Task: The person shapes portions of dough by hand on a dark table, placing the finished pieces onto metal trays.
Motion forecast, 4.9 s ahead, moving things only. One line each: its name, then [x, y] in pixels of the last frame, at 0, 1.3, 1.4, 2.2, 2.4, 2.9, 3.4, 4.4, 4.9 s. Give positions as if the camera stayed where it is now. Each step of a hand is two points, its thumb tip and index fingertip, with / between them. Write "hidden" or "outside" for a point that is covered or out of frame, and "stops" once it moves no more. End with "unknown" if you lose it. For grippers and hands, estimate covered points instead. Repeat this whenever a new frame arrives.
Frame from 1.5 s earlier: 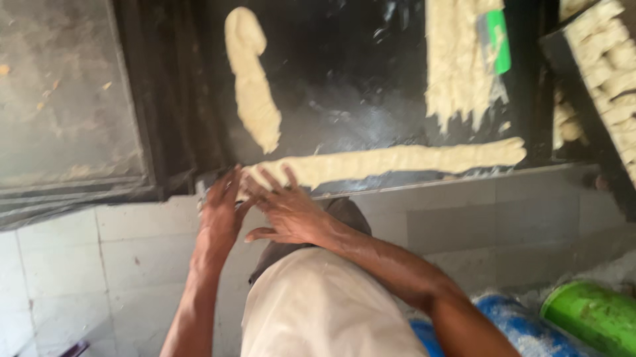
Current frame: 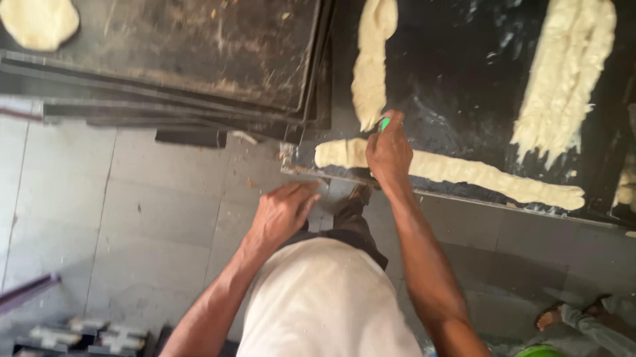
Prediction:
green-handled dough scraper: [384, 125] [612, 159] [616, 161] [603, 82] stops
cut dough piece: hidden [502, 163] [502, 163] [482, 124] [475, 125] [488, 89] [494, 131] [547, 122] [608, 173]
small dough scrap: hidden [590, 188] [590, 188] [590, 188] [594, 176] [535, 132] [465, 79] stops
left hand: [315, 200]/[316, 187] [448, 172]/[452, 159] [467, 171]/[472, 157] [481, 126]/[467, 120] [480, 128]/[458, 118] [491, 88]/[487, 73] [493, 145]/[503, 113] [523, 129]/[528, 114] [620, 164]/[631, 158]
right hand: [382, 140]/[398, 117] [577, 163]/[605, 153] [581, 164]/[607, 153] [621, 184]/[632, 171] [589, 179]/[605, 175] [471, 124]/[461, 116] [504, 138]/[512, 117] [602, 181]/[589, 170] [619, 176]/[632, 164]

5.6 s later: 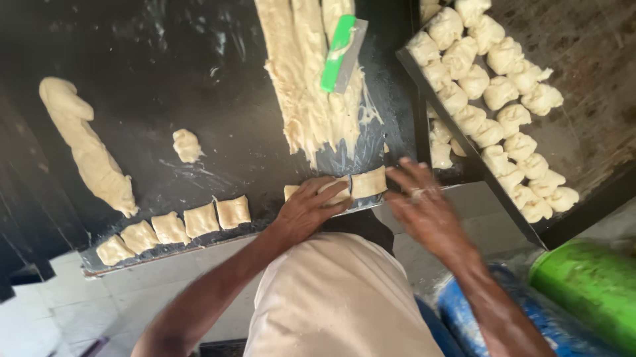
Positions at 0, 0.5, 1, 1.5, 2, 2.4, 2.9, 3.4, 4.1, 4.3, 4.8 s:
cut dough piece: [292, 192] [292, 192] [292, 192] [292, 192] [292, 192] [292, 192] [292, 192] [292, 192] [151, 130] [203, 113] [186, 195]
cut dough piece: [336, 189] [162, 105] [221, 145] [190, 199] [221, 195] [303, 168] [560, 147] [546, 130] stops
cut dough piece: [369, 182] [201, 85] [207, 125] [207, 125] [207, 125] [207, 125] [207, 125] [207, 125] [209, 148] [209, 141] [208, 123]
left hand: [334, 209]/[349, 197] [171, 124]/[169, 99] [225, 146]/[231, 129] [196, 192]/[221, 173] [232, 186]/[234, 169] [306, 174]/[319, 156] [397, 171]/[428, 151] [255, 181]/[253, 165] [163, 136]/[164, 121] [203, 114]/[205, 98] [183, 213]/[204, 182]
right hand: [398, 200]/[400, 189] [234, 119]/[226, 112] [244, 187]/[234, 171] [203, 214]/[190, 202] [245, 216]/[238, 207] [309, 191]/[311, 167] [559, 152]/[566, 146] [381, 195]/[379, 188] [190, 149]/[179, 140] [217, 161]/[206, 153] [208, 200]/[211, 191]

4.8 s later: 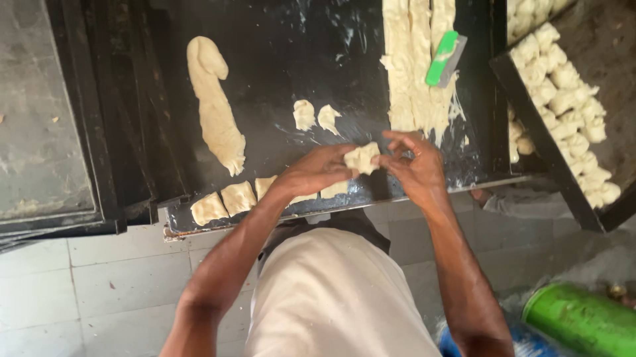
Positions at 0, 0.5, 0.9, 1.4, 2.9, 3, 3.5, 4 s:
cut dough piece: [335, 188] [335, 188] [335, 188] [335, 188] [283, 156] [291, 168] [324, 172] [364, 175]
cut dough piece: [363, 158] [361, 158] [402, 168] [444, 155] hidden hidden hidden hidden
cut dough piece: [329, 119] [329, 119] [329, 119] [329, 119] [325, 174] [320, 185] hidden hidden
left hand: [360, 173]/[364, 153] [354, 179]/[366, 162] [390, 167]/[394, 155] [450, 152]/[456, 152] [282, 169]/[273, 160] [289, 174]/[284, 161] [321, 169]/[337, 159] [356, 164]/[363, 146]
right hand: [375, 165]/[380, 157] [374, 179]/[377, 148] [472, 210]/[463, 202] [467, 175]/[469, 155] [319, 175]/[308, 164] [319, 185]/[307, 179] [331, 193]/[323, 180] [387, 200]/[382, 196]

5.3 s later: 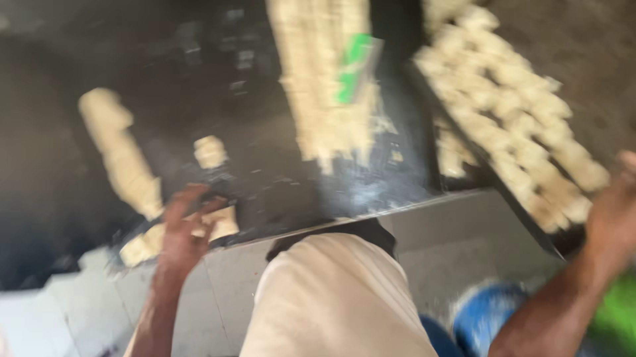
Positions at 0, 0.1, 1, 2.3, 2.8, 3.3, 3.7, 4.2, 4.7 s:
cut dough piece: [191, 227] [191, 227] [191, 227] [191, 227] [191, 227] [203, 236] [179, 205] [223, 192] [221, 215]
cut dough piece: [222, 221] [227, 223] [214, 217] [327, 198] [620, 206] [600, 197] stops
left hand: [222, 216]/[224, 204] [224, 245]/[230, 231] [187, 251]/[183, 198] [323, 202]/[338, 191] [401, 199]/[419, 185] [210, 251]/[214, 233] [142, 219]/[152, 207] [204, 213]/[204, 198] [190, 230]/[212, 207]

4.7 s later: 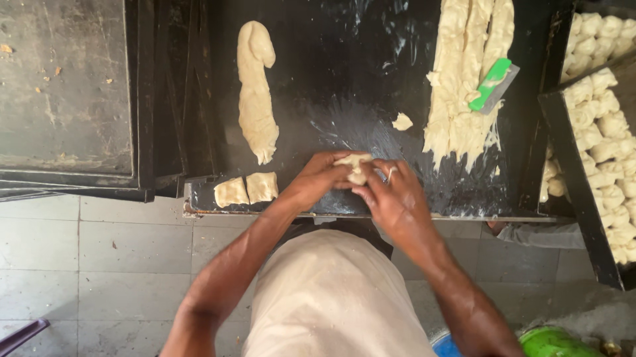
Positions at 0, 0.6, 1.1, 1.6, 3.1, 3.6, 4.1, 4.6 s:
cut dough piece: [262, 186] [262, 186] [262, 186] [262, 186] [243, 152] [342, 172] [349, 151] [386, 153]
cut dough piece: [355, 168] [377, 174] [445, 169] outside hidden hidden hidden hidden
small dough scrap: [401, 122] [401, 122] [401, 122] [401, 122] [401, 122] [388, 118] [401, 90] hidden
left hand: [354, 167]/[370, 154] [389, 181]/[397, 159] [471, 160]/[474, 159] [530, 123]/[554, 111] [242, 154]/[239, 140] [346, 171]/[340, 156] [356, 157]/[348, 147] [384, 156]/[392, 150]
right hand: [367, 191]/[365, 172] [407, 197]/[403, 190] [476, 187]/[483, 168] outside [494, 90]/[494, 78] [411, 121]/[407, 101] [416, 101]/[405, 79] [395, 171]/[400, 150]

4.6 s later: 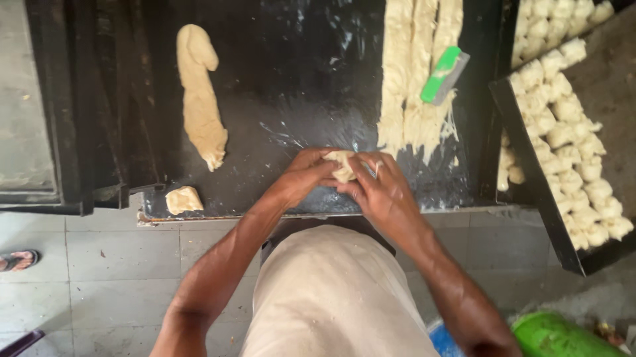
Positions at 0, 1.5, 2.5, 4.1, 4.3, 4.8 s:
cut dough piece: [184, 200] [184, 200] [173, 206] [347, 168] [370, 180] [543, 161]
cut dough piece: [341, 166] [541, 144] [575, 84] stops
left hand: [340, 168]/[352, 160] [440, 139]/[462, 130] [170, 209]/[180, 194] [342, 176]/[348, 158] [370, 180]/[371, 168] [470, 164]/[508, 147]
right hand: [348, 184]/[350, 164] [596, 131]/[584, 132] [388, 160]/[393, 145] [391, 209]/[381, 198] [387, 179]/[387, 159] [548, 167]/[549, 156]

